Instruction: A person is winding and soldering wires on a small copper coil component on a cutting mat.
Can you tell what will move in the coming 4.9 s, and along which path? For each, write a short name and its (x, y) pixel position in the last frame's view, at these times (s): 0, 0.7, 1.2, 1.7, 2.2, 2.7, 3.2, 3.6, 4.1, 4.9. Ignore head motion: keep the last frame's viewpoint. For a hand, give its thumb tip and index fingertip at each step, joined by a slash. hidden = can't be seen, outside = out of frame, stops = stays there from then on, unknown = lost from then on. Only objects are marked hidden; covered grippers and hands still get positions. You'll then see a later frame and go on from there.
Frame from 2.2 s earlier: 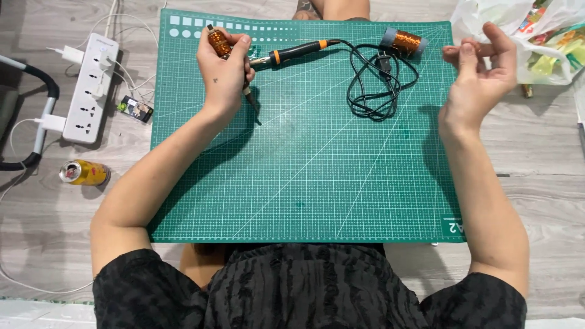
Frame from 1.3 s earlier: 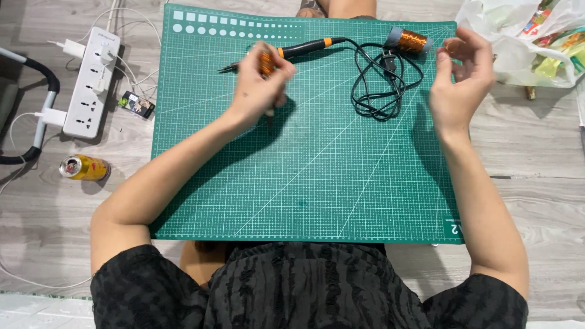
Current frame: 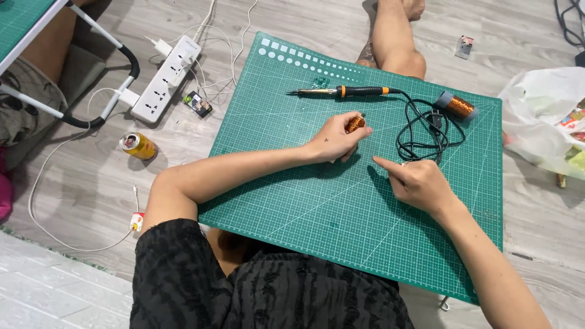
screwdriver wound with copper wire: (351, 128) (367, 189) (369, 189) (375, 177) (369, 157) (371, 148) (382, 174) (376, 170) (375, 152) (381, 177)
left hand: (367, 128)/(358, 136) (372, 194)/(388, 186) (372, 192)/(376, 185) (368, 182)/(375, 171) (372, 164)/(371, 149) (376, 156)/(377, 140) (380, 180)/(394, 162) (376, 177)/(388, 155) (378, 160)/(384, 143) (378, 181)/(389, 171)
right hand: (397, 164)/(377, 158) (397, 169)/(382, 170) (403, 156)/(395, 155) (399, 167)/(387, 164) (390, 160)/(384, 166) (399, 161)/(384, 162) (397, 165)/(389, 158) (394, 162)/(396, 165) (389, 167)/(386, 170) (462, 170)/(480, 137)

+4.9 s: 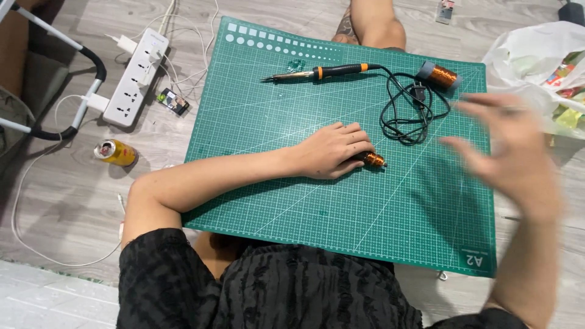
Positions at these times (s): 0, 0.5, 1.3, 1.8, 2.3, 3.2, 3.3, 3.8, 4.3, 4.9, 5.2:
screwdriver wound with copper wire: (364, 157) (363, 155) (364, 156) (365, 154) (364, 155) (364, 156) (358, 149) (358, 149) (358, 149) (354, 148) (354, 147)
black smartphone: hidden hidden hidden (562, 192) (446, 87) (409, 103) (410, 102) (350, 111) (187, 94) (39, 79) hidden
left hand: (362, 161)/(371, 150) (361, 159)/(366, 146) (363, 161)/(367, 148) (362, 159)/(370, 148) (358, 159)/(369, 146) (364, 161)/(353, 150) (366, 160)/(356, 131) (327, 98)/(356, 101) unknown
right hand: (446, 139)/(461, 103) (489, 206)/(497, 200) (395, 235)/(398, 218) (576, 208)/(558, 170) (449, 115)/(425, 62) (425, 130)/(388, 96) (427, 130)/(391, 91) (410, 128)/(362, 112) (360, 169)/(362, 129) (362, 163)/(357, 141) (363, 162)/(358, 140)

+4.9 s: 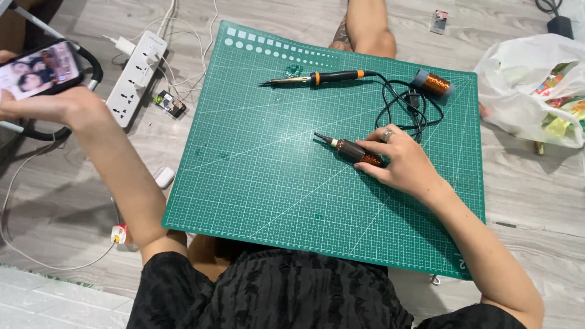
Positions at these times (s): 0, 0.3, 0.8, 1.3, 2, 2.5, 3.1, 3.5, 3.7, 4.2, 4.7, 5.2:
screwdriver wound with copper wire: (352, 151) (352, 150) (362, 151) (367, 144) (354, 125) (366, 142) (366, 152) (364, 140) (359, 133) (360, 132) (352, 137) (353, 120)
left hand: (4, 96)/(9, 65) (132, 59)/(146, 52) (357, 163)/(365, 139) (362, 146)/(379, 131) (354, 130)/(366, 113) (362, 145)/(374, 128) (362, 156)/(372, 138) (361, 147)/(364, 127) (360, 141)/(362, 121) (361, 139)/(364, 122) (361, 144)/(366, 126) (361, 125)/(361, 131)
right hand: (360, 166)/(356, 145) (361, 165)/(356, 144) (363, 161)/(368, 148) (370, 150)/(386, 135) (368, 150)/(358, 139) (384, 145)/(375, 138) (381, 140)/(386, 143) (375, 142)/(373, 141) (373, 145)/(372, 145) (376, 140)/(370, 146) (368, 143)/(366, 145) (371, 147)/(364, 140)

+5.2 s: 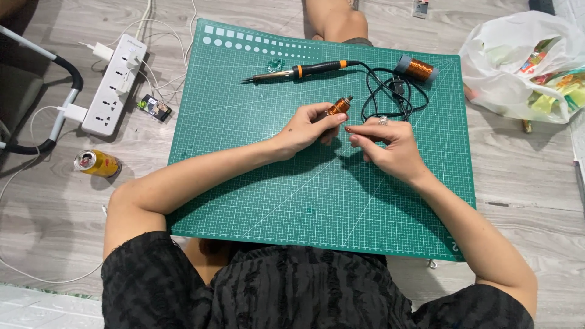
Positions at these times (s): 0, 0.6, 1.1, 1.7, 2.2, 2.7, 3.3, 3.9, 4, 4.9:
screwdriver wound with copper wire: (335, 111) (324, 109) (322, 112) (321, 111) (321, 111) (323, 112) (328, 116) (327, 115) (327, 115) (336, 117)
left hand: (342, 116)/(344, 122) (343, 122)/(336, 116) (341, 126)/(334, 114) (337, 121)/(333, 112) (335, 114)/(332, 109) (336, 117)/(333, 108) (340, 123)/(337, 115) (338, 122)/(334, 113) (339, 122)/(334, 112) (345, 127)/(345, 114)
right hand: (353, 137)/(346, 131) (356, 135)/(350, 128) (349, 141)/(344, 135) (348, 139)/(341, 136) (351, 137)/(345, 132) (353, 141)/(347, 143) (358, 155)/(353, 158) (354, 138)/(342, 135) (359, 135)/(343, 133) (370, 128)/(352, 129)

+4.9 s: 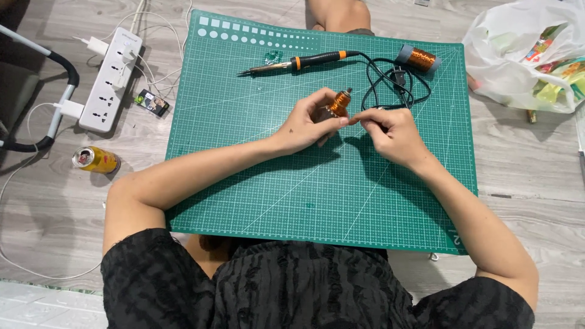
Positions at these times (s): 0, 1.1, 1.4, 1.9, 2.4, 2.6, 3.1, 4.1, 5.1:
screwdriver wound with copper wire: (335, 110) (325, 104) (317, 100) (313, 99) (313, 103) stops
left hand: (344, 120)/(344, 107) (339, 109)/(341, 95) (334, 98)/(334, 89) (329, 95)/(331, 86) (326, 92)/(332, 84) (328, 93)/(335, 84) (331, 98)/(339, 88) (340, 109)/(341, 91) (339, 127)/(338, 92)
right hand: (370, 120)/(352, 122) (354, 129)/(347, 121) (356, 127)/(351, 114) (351, 136)/(347, 115) (357, 125)/(352, 120) (356, 125)/(352, 124) (361, 120)/(355, 118) (350, 134)/(352, 135) (368, 119)/(358, 120)

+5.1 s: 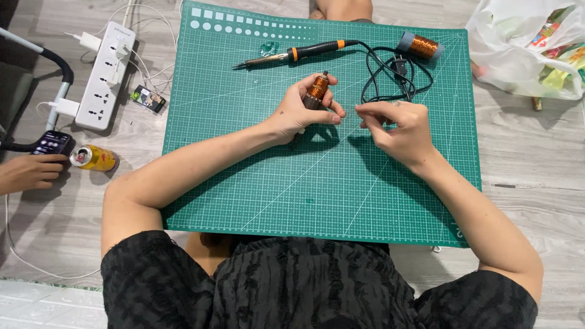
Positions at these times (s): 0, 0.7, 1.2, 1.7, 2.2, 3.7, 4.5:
right hand: (369, 110)/(358, 111) (370, 113)/(364, 116) (367, 109)/(351, 107) (360, 117)/(359, 121) (358, 126)/(348, 121) (382, 103)/(380, 113) (384, 105)/(384, 107)

